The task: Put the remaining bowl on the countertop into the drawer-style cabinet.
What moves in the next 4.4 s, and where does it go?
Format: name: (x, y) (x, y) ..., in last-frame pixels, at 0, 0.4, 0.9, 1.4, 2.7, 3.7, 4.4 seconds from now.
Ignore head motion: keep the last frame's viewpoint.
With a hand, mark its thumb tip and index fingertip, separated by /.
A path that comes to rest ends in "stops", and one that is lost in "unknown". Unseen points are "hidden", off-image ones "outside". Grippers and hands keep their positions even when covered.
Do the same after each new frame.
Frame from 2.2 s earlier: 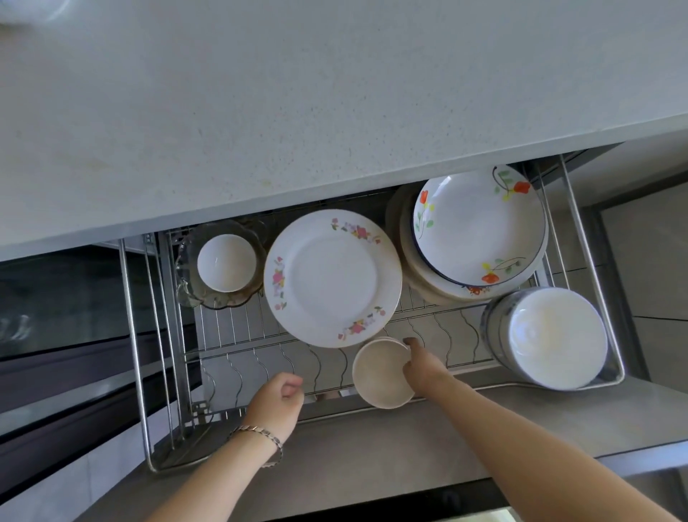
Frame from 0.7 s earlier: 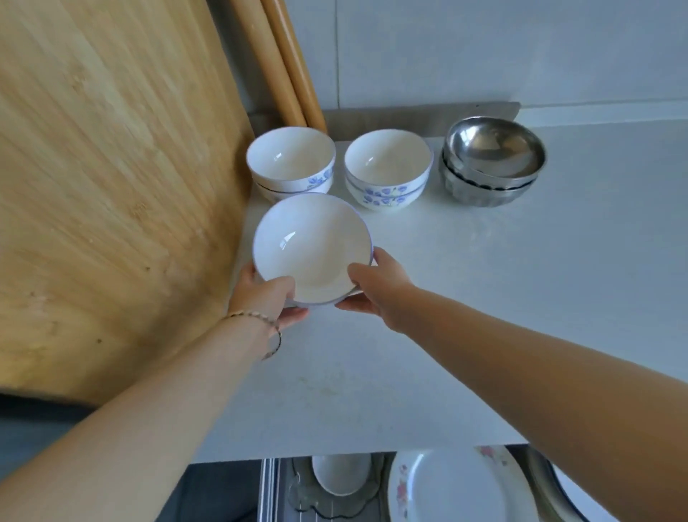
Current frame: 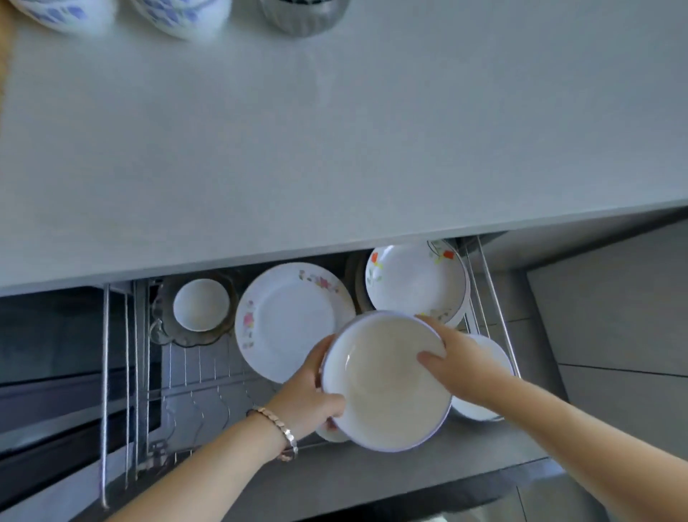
small beige bowl: (332, 434) (333, 408) (319, 414) stops
stack of blue-patterned white bowls: (386, 381) (405, 402) (398, 403) (383, 394) (388, 388) (391, 382) hidden
left hand: (350, 399)/(353, 337) (310, 411)/(287, 396) (290, 409)/(294, 401) (294, 410)/(295, 401) (358, 368)/(354, 351) (351, 359)/(358, 347) (17, 125)/(35, 116)
right hand: (418, 349)/(403, 313) (416, 360)/(396, 340) (399, 355)/(376, 346) (384, 355)/(377, 350) (414, 406)/(414, 406) (371, 384)/(383, 364) (113, 43)/(157, 71)

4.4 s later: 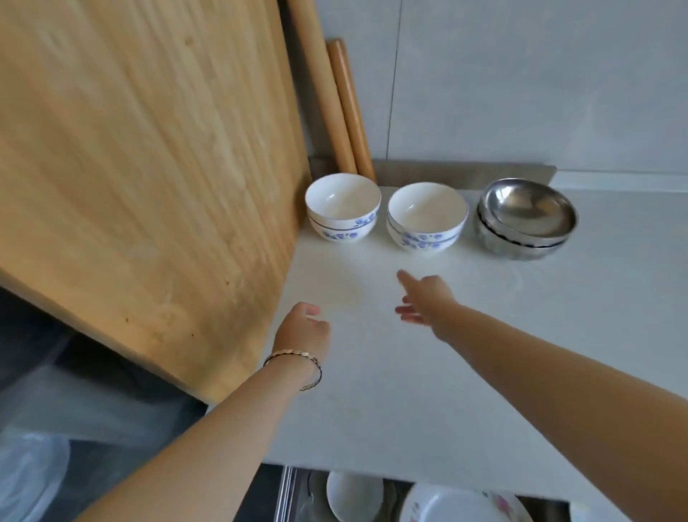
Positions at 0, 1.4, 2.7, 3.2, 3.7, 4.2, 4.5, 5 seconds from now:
stack of blue-patterned white bowls: (427, 215) outside outside outside outside stops
stack of stainless steel bowls: (526, 217) (526, 217) (526, 217) (526, 217) (526, 217) (530, 215) (532, 226) (602, 429)
left hand: (317, 323)/(321, 311) (540, 521)/(535, 466) outside outside (556, 403)/(573, 399) (512, 215)/(469, 221) (510, 251)/(491, 238) (511, 448)/(506, 399)
right hand: (395, 272)/(406, 284) outside/(655, 503) outside outside (656, 427)/(636, 428) (543, 222)/(546, 241) (548, 255)/(551, 239) (650, 462)/(604, 399)

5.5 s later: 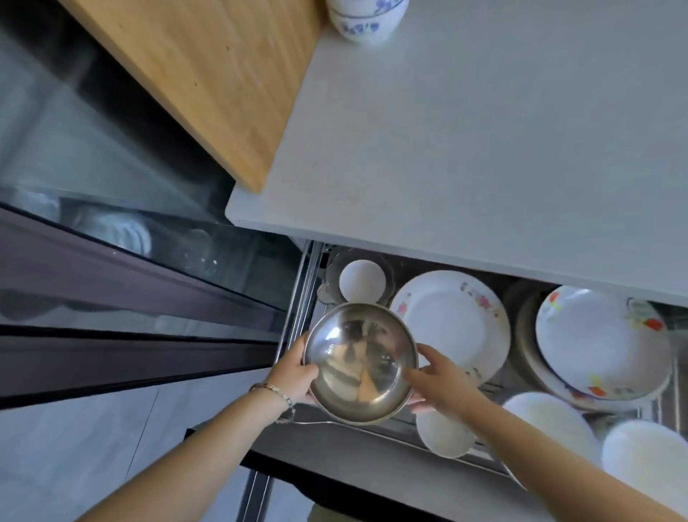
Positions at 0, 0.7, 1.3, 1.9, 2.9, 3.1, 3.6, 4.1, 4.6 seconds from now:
stack of stainless steel bowls: (360, 363) (340, 375) (334, 374) hidden hidden (342, 349) stops
stack of blue-patterned white bowls: (367, 18) (367, 18) (367, 18) (367, 18) outside (470, 72) (379, 370) (325, 369) (321, 365)
left hand: (316, 370)/(323, 331) (299, 364)/(295, 350) (303, 367)/(292, 337) (335, 45)/(335, 35) (376, 50)/(379, 22) (402, 115)/(413, 73) (328, 381)/(342, 331) (289, 363)/(294, 339) (289, 362)/(292, 348)
right hand: (400, 371)/(397, 349) (362, 369)/(367, 355) (363, 376)/(375, 364) (374, 101)/(368, 108) outside/(475, 15) (514, 60)/(506, 57) (422, 388)/(413, 360) (350, 394)/(353, 373) (356, 377)/(368, 351)

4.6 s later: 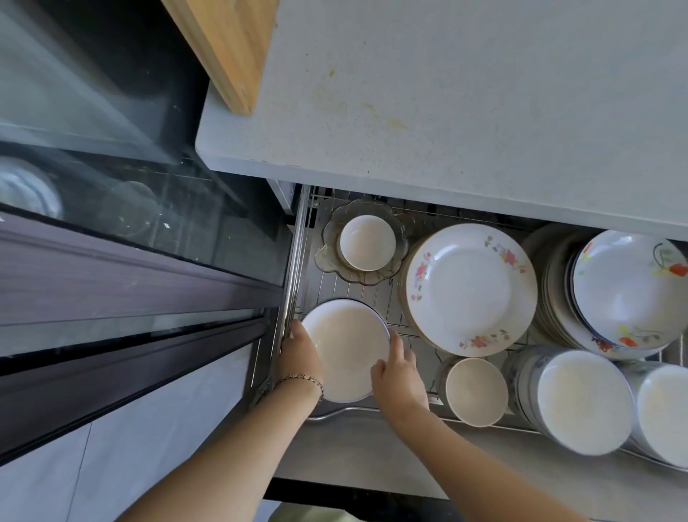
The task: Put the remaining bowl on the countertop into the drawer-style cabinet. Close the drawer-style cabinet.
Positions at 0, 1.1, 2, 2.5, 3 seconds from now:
stack of blue-patterned white bowls: (344, 350) (401, 398) stops
cabinet drawer with wire dish rack: (489, 334) (489, 334) (495, 316) (490, 267) (486, 248)
left hand: (297, 350)/(295, 330) (521, 521)/outside (507, 482)/(476, 456) (519, 376)/(492, 364) (539, 286)/(541, 283)
right hand: (382, 358)/(389, 325) outside outside outside outside

